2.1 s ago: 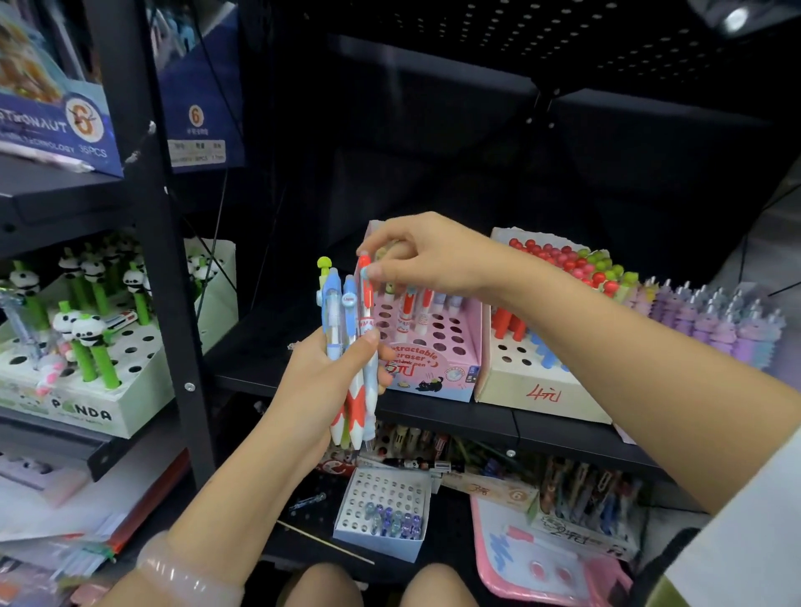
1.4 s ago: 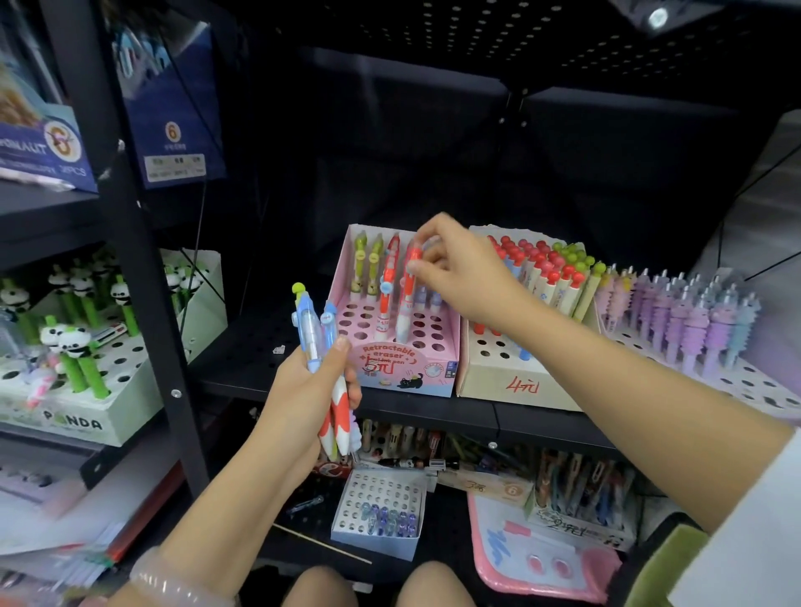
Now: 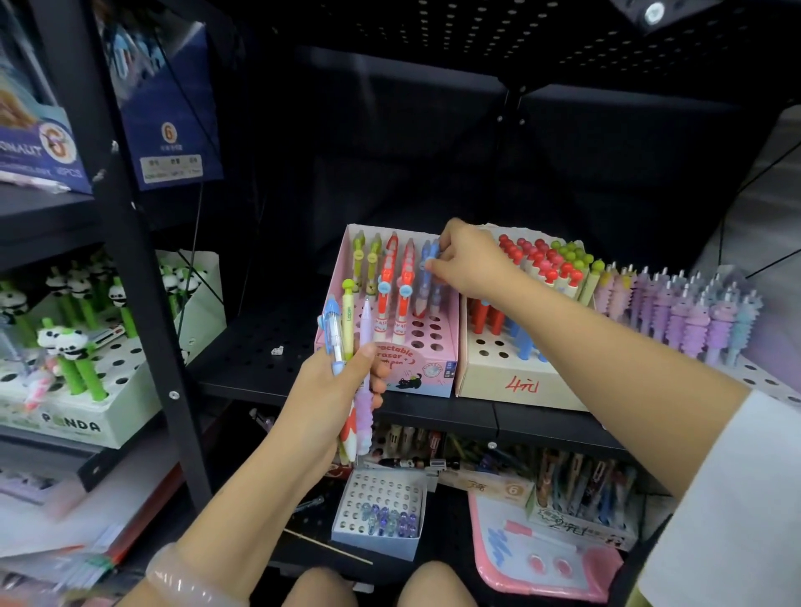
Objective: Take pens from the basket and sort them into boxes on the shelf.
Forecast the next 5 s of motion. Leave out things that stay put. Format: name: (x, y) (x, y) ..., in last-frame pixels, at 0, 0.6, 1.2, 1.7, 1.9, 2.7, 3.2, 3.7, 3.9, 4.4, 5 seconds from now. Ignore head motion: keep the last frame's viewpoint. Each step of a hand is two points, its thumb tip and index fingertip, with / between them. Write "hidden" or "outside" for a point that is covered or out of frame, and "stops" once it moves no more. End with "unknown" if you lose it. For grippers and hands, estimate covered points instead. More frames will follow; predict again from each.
purple unicorn pen: (364, 382) (365, 364) (570, 304) (769, 325) (761, 326) (716, 341) stops
green ball-top pen: (348, 357) (338, 358) (473, 384) (564, 401) (574, 399) (574, 383) (613, 288) (573, 297) stops
blue retractable pen with red grip: (339, 375) (324, 361) (463, 386) (554, 407) (561, 410) (551, 408) (502, 407) (490, 389) (506, 391) (462, 260) (440, 283)
left hand: (371, 341)/(382, 353) (345, 323)/(361, 314) (485, 348)/(503, 369) (576, 386)/(592, 391) (586, 383)/(601, 385) (579, 380)/(588, 387) (521, 372)/(524, 384) (491, 371)/(503, 367) (508, 369)/(517, 366) (424, 364)/(432, 337) (412, 376)/(428, 355)
right hand: (424, 259)/(436, 250) (412, 326)/(396, 315) (560, 304)/(567, 299) (778, 298)/(787, 306) (777, 302)/(782, 306) (613, 330)/(606, 332) (632, 258)/(635, 268) (580, 290)/(588, 297) (518, 319)/(516, 318) (473, 209)/(478, 208) (447, 274)/(450, 285)

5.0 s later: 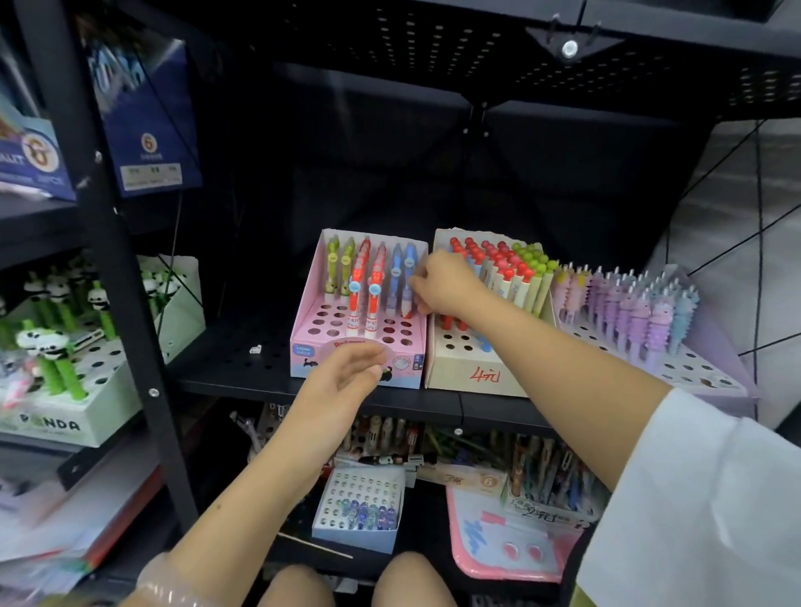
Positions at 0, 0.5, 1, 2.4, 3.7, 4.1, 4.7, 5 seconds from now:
blue unicorn pen: hidden hidden hidden hidden outside (700, 551) (739, 307) (719, 311)
green and white retractable pen: hidden hidden hidden hidden hidden (613, 470) (620, 399) (608, 393)
blue unicorn pen: hidden hidden hidden hidden (650, 590) (597, 496) (604, 414) (594, 411)
green and white retractable pen: hidden hidden hidden hidden (590, 547) (550, 457) (561, 377) (552, 377)
green and white retractable pen: hidden hidden hidden hidden (600, 524) (560, 429) (572, 351) (562, 354)
left hand: (378, 365)/(393, 345) (551, 475)/(573, 468) outside outside (660, 551)/(654, 531) (617, 454)/(616, 437) (617, 384)/(628, 386) (609, 381)/(615, 379)
right hand: (414, 273)/(418, 284) (570, 445)/(558, 456) outside outside (666, 555)/(642, 568) (631, 456)/(622, 463) (750, 278)/(762, 278) (720, 284)/(736, 285)

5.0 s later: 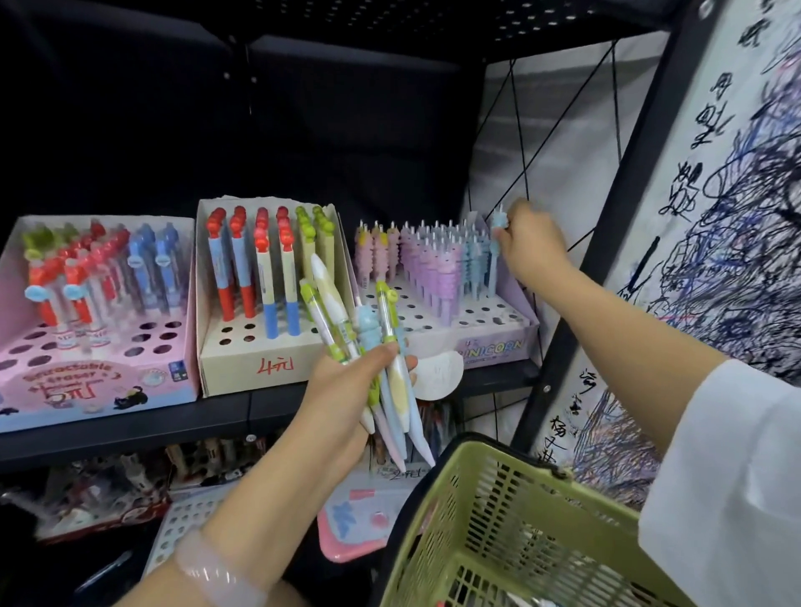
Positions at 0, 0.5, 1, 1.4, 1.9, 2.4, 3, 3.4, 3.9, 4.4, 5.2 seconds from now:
blue unicorn pen: (496, 250) (490, 263) (484, 264) (484, 264) hidden hidden hidden hidden hidden hidden hidden
blue unicorn pen: (413, 400) (401, 393) (397, 381) (418, 327) (487, 256) (472, 276) (465, 271) stops
green and white retractable pen: (394, 357) (381, 365) (378, 366) (377, 377) (367, 380) (338, 378) (304, 272) (61, 201) outside (11, 283) (22, 283)
blue unicorn pen: (382, 379) (361, 387) (356, 394) (360, 396) (350, 399) (311, 404) (229, 437) outside outside outside (90, 377)
pink unicorn pen: hidden hidden hidden hidden hidden hidden (289, 472) (115, 505) (57, 512) outside (164, 485)
pink unicorn pen: hidden (374, 437) (378, 445) (370, 448) (356, 449) (327, 454) (263, 483) (81, 513) outside outside (144, 497)
green and white retractable pen: (335, 353) (322, 367) (319, 372) (321, 367) (310, 369) (278, 375) (205, 394) outside outside outside (84, 425)
green and white retractable pen: (343, 325) (327, 338) (322, 341) (330, 339) (322, 342) (288, 347) (218, 365) outside outside outside (96, 394)
left hand: (393, 344)/(400, 340) (380, 354)/(388, 340) (376, 353)/(380, 335) (375, 359)/(375, 354) (367, 363)/(371, 360) (339, 367)/(343, 363) (277, 377)/(276, 371) (85, 394)/(79, 389) outside outside (160, 394)/(174, 395)
right hand: (499, 224)/(513, 223) (502, 269)/(504, 273) (366, 330)/(372, 352) (404, 284)/(417, 279) (489, 230)/(497, 228) (475, 269)/(480, 263) (327, 217)/(319, 223) (73, 140)/(91, 134) outside (8, 245)/(23, 237) (159, 305)/(172, 308)

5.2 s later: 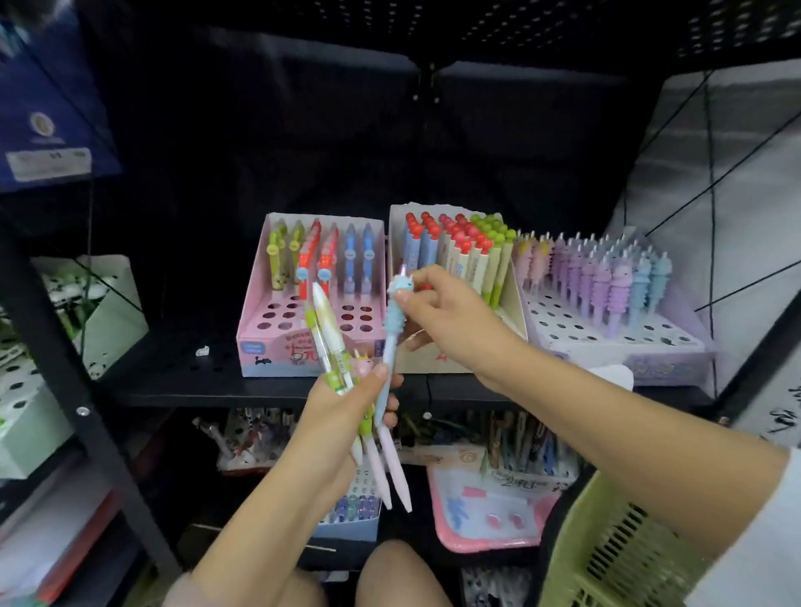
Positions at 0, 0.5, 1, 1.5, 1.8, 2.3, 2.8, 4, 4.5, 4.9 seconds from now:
blue unicorn pen: (392, 340) (667, 273) (671, 284) stops
pink unicorn pen: (386, 438) (517, 422) (532, 423) (514, 422) (523, 417) (586, 228) (568, 250) (559, 263) (572, 264) hidden
pink unicorn pen: (372, 444) (494, 428) (506, 430) (486, 424) (488, 425) (468, 429) (456, 405) (459, 407) (468, 405) (567, 234)
green and white retractable pen: (332, 379) (468, 367) (480, 371) (461, 372) (461, 368) (447, 366) (434, 355) (433, 365) (436, 361) (425, 371)
green and white retractable pen: (340, 357) (478, 347) (488, 351) (470, 351) (473, 349) (459, 352) (446, 343) (442, 343) (444, 343) (438, 347)
left hand: (385, 364)/(391, 367) (514, 368)/(515, 360) (526, 373)/(530, 363) (512, 370)/(510, 359) (516, 360)/(513, 345) (488, 358)/(482, 355) (474, 348)/(480, 346) (473, 344)/(478, 350) (468, 335)/(480, 329) (444, 343)/(460, 351)
right hand: (392, 291)/(395, 295) (674, 228)/(686, 227) (670, 257)/(686, 255) (632, 276)/(626, 266) (500, 351)/(504, 370) (602, 182)/(612, 186) (578, 207)/(594, 209) (557, 222)/(552, 223) (463, 343)/(461, 347) (585, 189)/(578, 190)

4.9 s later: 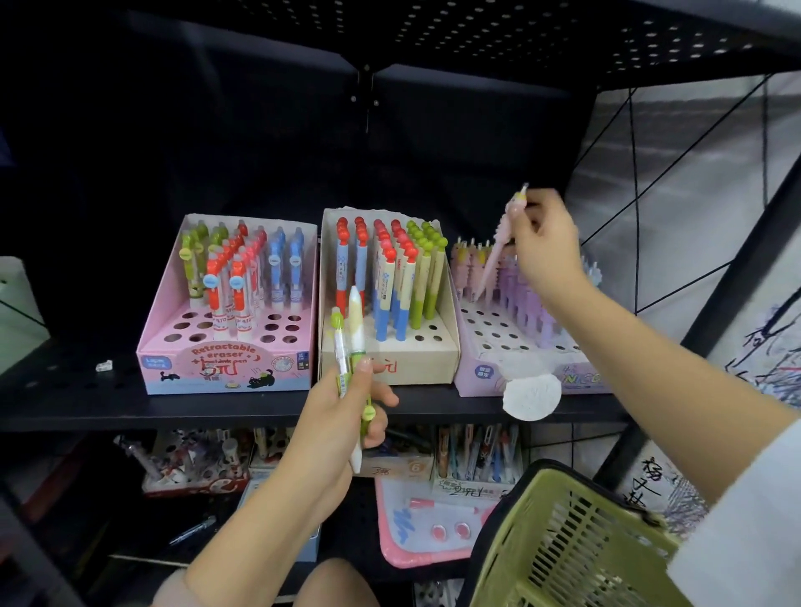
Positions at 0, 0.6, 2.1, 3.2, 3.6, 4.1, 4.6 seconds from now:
pink unicorn pen: (499, 243) (465, 276) hidden hidden hidden hidden (471, 282)
green and white retractable pen: (345, 386) (320, 385) (190, 250) hidden hidden hidden (197, 299)
green and white retractable pen: (360, 360) (340, 366) (104, 418) (110, 384) (168, 244) (183, 280) (194, 307)
left hand: (366, 356)/(385, 364) (342, 355)/(368, 366) (106, 369)/(123, 373) (130, 345)/(121, 343) (113, 372)/(105, 336) (139, 388)/(141, 345) (366, 470)/(382, 459)
right hand: (514, 199)/(509, 199) (470, 267)/(469, 262) (200, 212)/(211, 197) (62, 326)/(104, 323) (153, 184)/(180, 174) (173, 256)/(161, 244) (376, 383)/(355, 382)

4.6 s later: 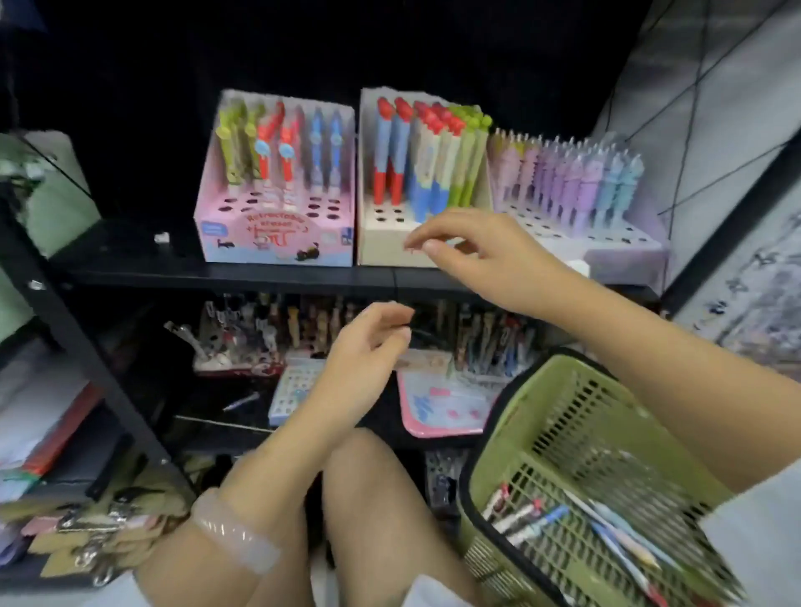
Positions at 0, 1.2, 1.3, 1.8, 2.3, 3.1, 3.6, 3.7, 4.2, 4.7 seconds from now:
blue unicorn pen: hidden (492, 572) (500, 588) (597, 475) (547, 409) (523, 317) (657, 167) (656, 167) (646, 183) (659, 171)
pink unicorn pen: hidden (487, 551) (489, 555) (581, 454) (506, 370) (509, 310) (511, 274) (513, 270) (503, 267) (502, 260)
bunch of red, blue and white pens: hidden hidden hidden (581, 470) (521, 389) (499, 312) (489, 283) (489, 282) (481, 282) (476, 277)
left hand: (407, 325)/(423, 312) (556, 447)/(584, 447) (556, 446)/(584, 448) (568, 441)/(556, 425) (540, 369)/(552, 368) (522, 277)/(528, 292) (517, 251)/(520, 261) (518, 254)/(527, 260) (508, 253)/(520, 254) (503, 247)/(517, 248)
right hand: (421, 240)/(399, 242) (516, 600)/(495, 532) (517, 595)/(499, 542) (560, 468)/(555, 443) (509, 393)/(496, 356) (526, 256)/(522, 275) (664, 130)/(683, 127) (667, 126)/(684, 125) (655, 157)/(665, 162) (558, 179)/(546, 186)

